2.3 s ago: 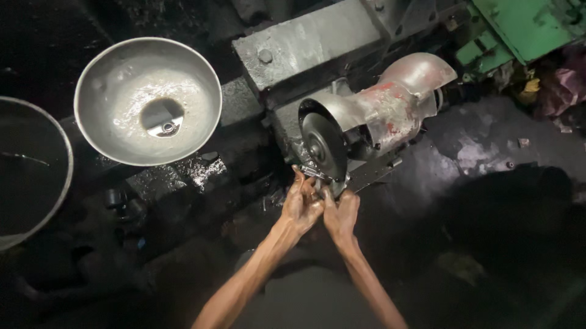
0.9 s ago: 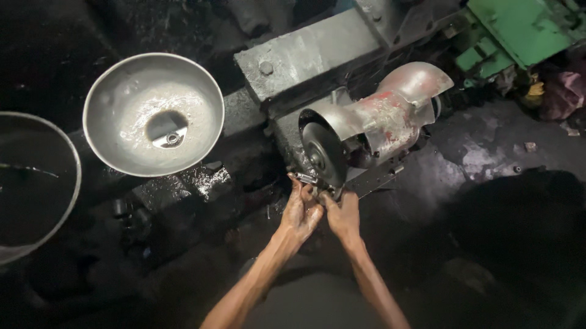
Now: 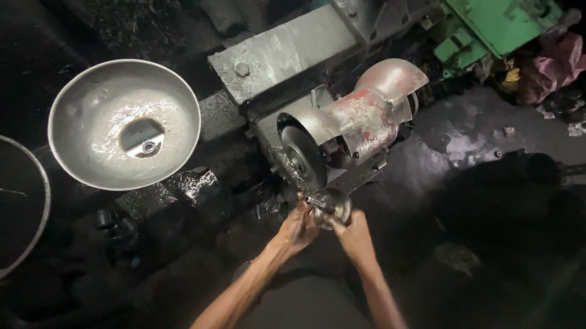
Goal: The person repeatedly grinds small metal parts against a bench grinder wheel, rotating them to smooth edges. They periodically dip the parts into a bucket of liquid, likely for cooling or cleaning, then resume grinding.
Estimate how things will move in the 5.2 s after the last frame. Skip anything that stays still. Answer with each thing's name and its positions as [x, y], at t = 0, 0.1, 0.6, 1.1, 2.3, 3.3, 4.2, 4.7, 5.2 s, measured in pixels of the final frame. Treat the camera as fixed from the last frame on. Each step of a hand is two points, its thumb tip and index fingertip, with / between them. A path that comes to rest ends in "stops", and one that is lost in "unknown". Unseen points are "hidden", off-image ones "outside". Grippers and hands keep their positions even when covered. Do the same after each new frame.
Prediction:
steel crankshaft half with disc and shaft: [330, 207] [325, 206] [312, 192] [331, 196] [323, 192] [310, 186] [293, 230] [130, 140] [133, 151]
small dark metal ring: hidden hidden hidden hidden hidden hidden hidden [272, 233] [250, 244]
left hand: [302, 199]/[315, 201] [301, 199]/[305, 195] [282, 181]/[305, 180] [302, 187]/[322, 190] [295, 184]/[315, 185] [282, 176]/[303, 176] [289, 217]/[291, 214] [121, 133]/[118, 120] outside
right hand: [328, 216]/[329, 214] [324, 217]/[326, 219] [312, 198]/[311, 199] [326, 206]/[328, 208] [321, 199]/[321, 206] [312, 192]/[314, 193] [293, 245]/[295, 238] [265, 243]/[266, 233] [245, 253]/[246, 236]

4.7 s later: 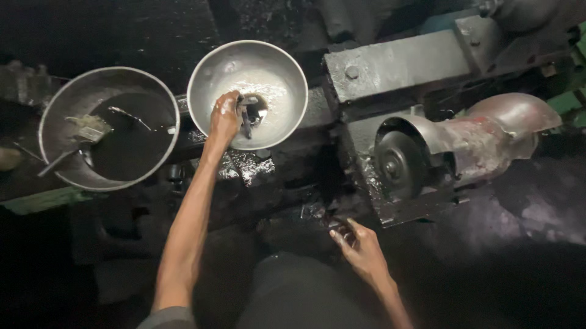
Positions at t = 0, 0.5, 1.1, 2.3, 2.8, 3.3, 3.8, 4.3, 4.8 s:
steel crankshaft half with hollow pin: hidden hidden [123, 106] [94, 59] [203, 27] [231, 54] [281, 134] [372, 232] [386, 224]
small dark metal ring: [341, 229] [315, 232] hidden hidden hidden hidden [337, 228] hidden hidden
left hand: [238, 103]/[239, 92] [136, 100]/[135, 100] [112, 118]/[101, 114] [119, 86]/[89, 88] [211, 59]/[200, 61] [236, 82]/[230, 89] [279, 154]/[282, 155] [369, 246]/[361, 241] [379, 241]/[377, 216]
right hand: [332, 235]/[333, 227] [310, 238]/[313, 224] [308, 245]/[310, 228] [325, 255]/[329, 233] [334, 253]/[339, 239] [328, 255]/[333, 240] [329, 231]/[326, 221] [376, 241]/[360, 236] [369, 231]/[375, 221]

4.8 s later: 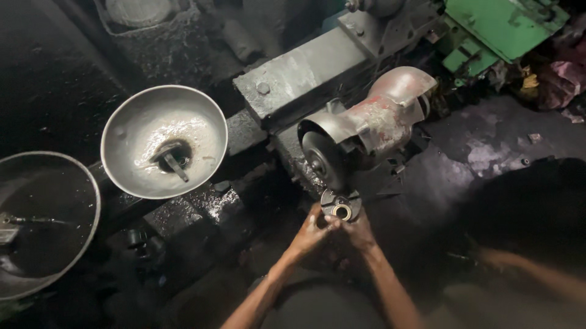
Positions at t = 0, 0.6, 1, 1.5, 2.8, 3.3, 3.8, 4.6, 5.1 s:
steel crankshaft half with hollow pin: [341, 206] [336, 194] [337, 194] [332, 195] [346, 182] [345, 184] [336, 187] [328, 185] [327, 186]
left hand: [340, 224]/[332, 202] [344, 209]/[344, 200] [345, 208]/[346, 203] [339, 211]/[341, 205] [344, 192]/[347, 176] [344, 196]/[346, 186] [340, 201]/[339, 195] [339, 205]/[342, 201] [338, 207]/[343, 202]
right hand: [328, 219]/[331, 207] [332, 200]/[331, 193] [334, 202]/[332, 199] [331, 204]/[329, 198] [332, 190]/[342, 168] [336, 196]/[338, 176] [334, 199]/[339, 180] [329, 196]/[331, 178] [329, 198]/[326, 189]

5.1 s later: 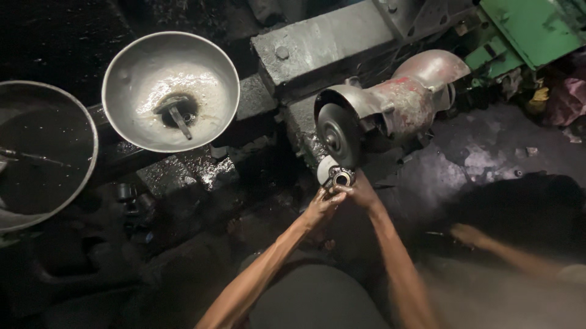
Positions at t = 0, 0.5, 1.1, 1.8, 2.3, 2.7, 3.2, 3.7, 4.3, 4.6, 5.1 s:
steel crankshaft half with hollow pin: [335, 174] [336, 177] [337, 179] [344, 183] [364, 171] [344, 179] [340, 172] [325, 178] [341, 186] [339, 184] [345, 178]
left hand: [344, 196]/[349, 192] [349, 205]/[343, 181] [353, 215]/[336, 179] [355, 211]/[344, 178] [366, 188]/[360, 175] [351, 200]/[346, 179] [341, 192]/[346, 182] [332, 195]/[336, 193] [329, 201]/[333, 195] [322, 197]/[329, 188] [324, 178]/[336, 178]
right hand: [335, 186]/[333, 177] [339, 188]/[335, 179] [340, 188]/[340, 173] [342, 196]/[345, 180] [359, 178]/[364, 170] [336, 192]/[343, 178] [331, 180]/[334, 179] [323, 192]/[322, 184] [360, 183]/[349, 176] [333, 200]/[340, 182] [333, 195]/[339, 179]

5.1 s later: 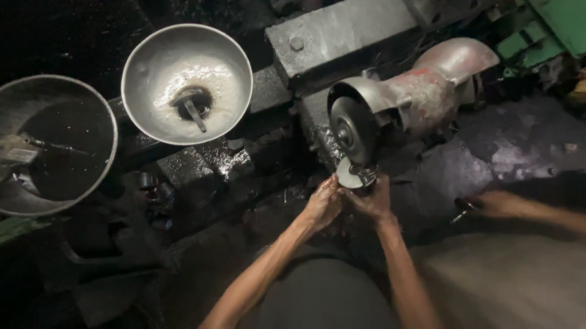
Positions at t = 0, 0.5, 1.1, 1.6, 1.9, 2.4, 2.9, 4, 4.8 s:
steel crankshaft half with hollow pin: [356, 174] [355, 169] [355, 168] [355, 164] [355, 166] [351, 162] [348, 161] [358, 171] [359, 162]
left hand: [334, 173]/[347, 173] [335, 180]/[339, 172] [336, 175]/[340, 170] [334, 175]/[343, 167] [335, 175]/[343, 167] [334, 170]/[339, 166] [330, 167]/[337, 167] [342, 184]/[350, 170] [336, 171]/[340, 170]
right hand: [342, 190]/[350, 174] [339, 182]/[347, 169] [337, 182]/[347, 165] [339, 176]/[346, 157] [339, 178]/[346, 161] [337, 173]/[349, 147] [335, 175]/[344, 150] [345, 185]/[353, 168] [339, 169]/[353, 154]

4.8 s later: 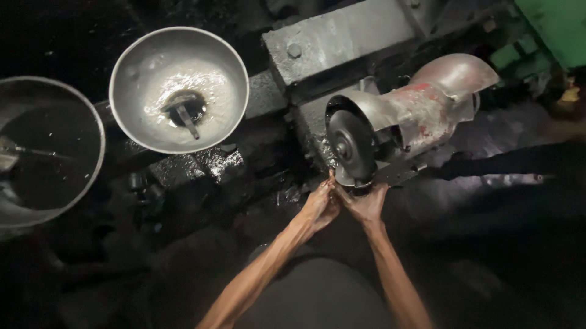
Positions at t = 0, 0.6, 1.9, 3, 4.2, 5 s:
steel crankshaft half with hollow pin: [353, 175] [363, 208] [367, 189] [369, 194] [365, 189] [354, 183]
left hand: [330, 182]/[334, 181] [338, 201]/[346, 205] [353, 191]/[358, 195] [349, 201]/[356, 191] [349, 198]/[357, 189] [336, 187]/[337, 187]
right hand: [334, 185]/[348, 169] [400, 203]/[387, 185] [368, 190]/[360, 189] [354, 211]/[371, 183] [353, 199]/[361, 180] [334, 190]/[346, 183]

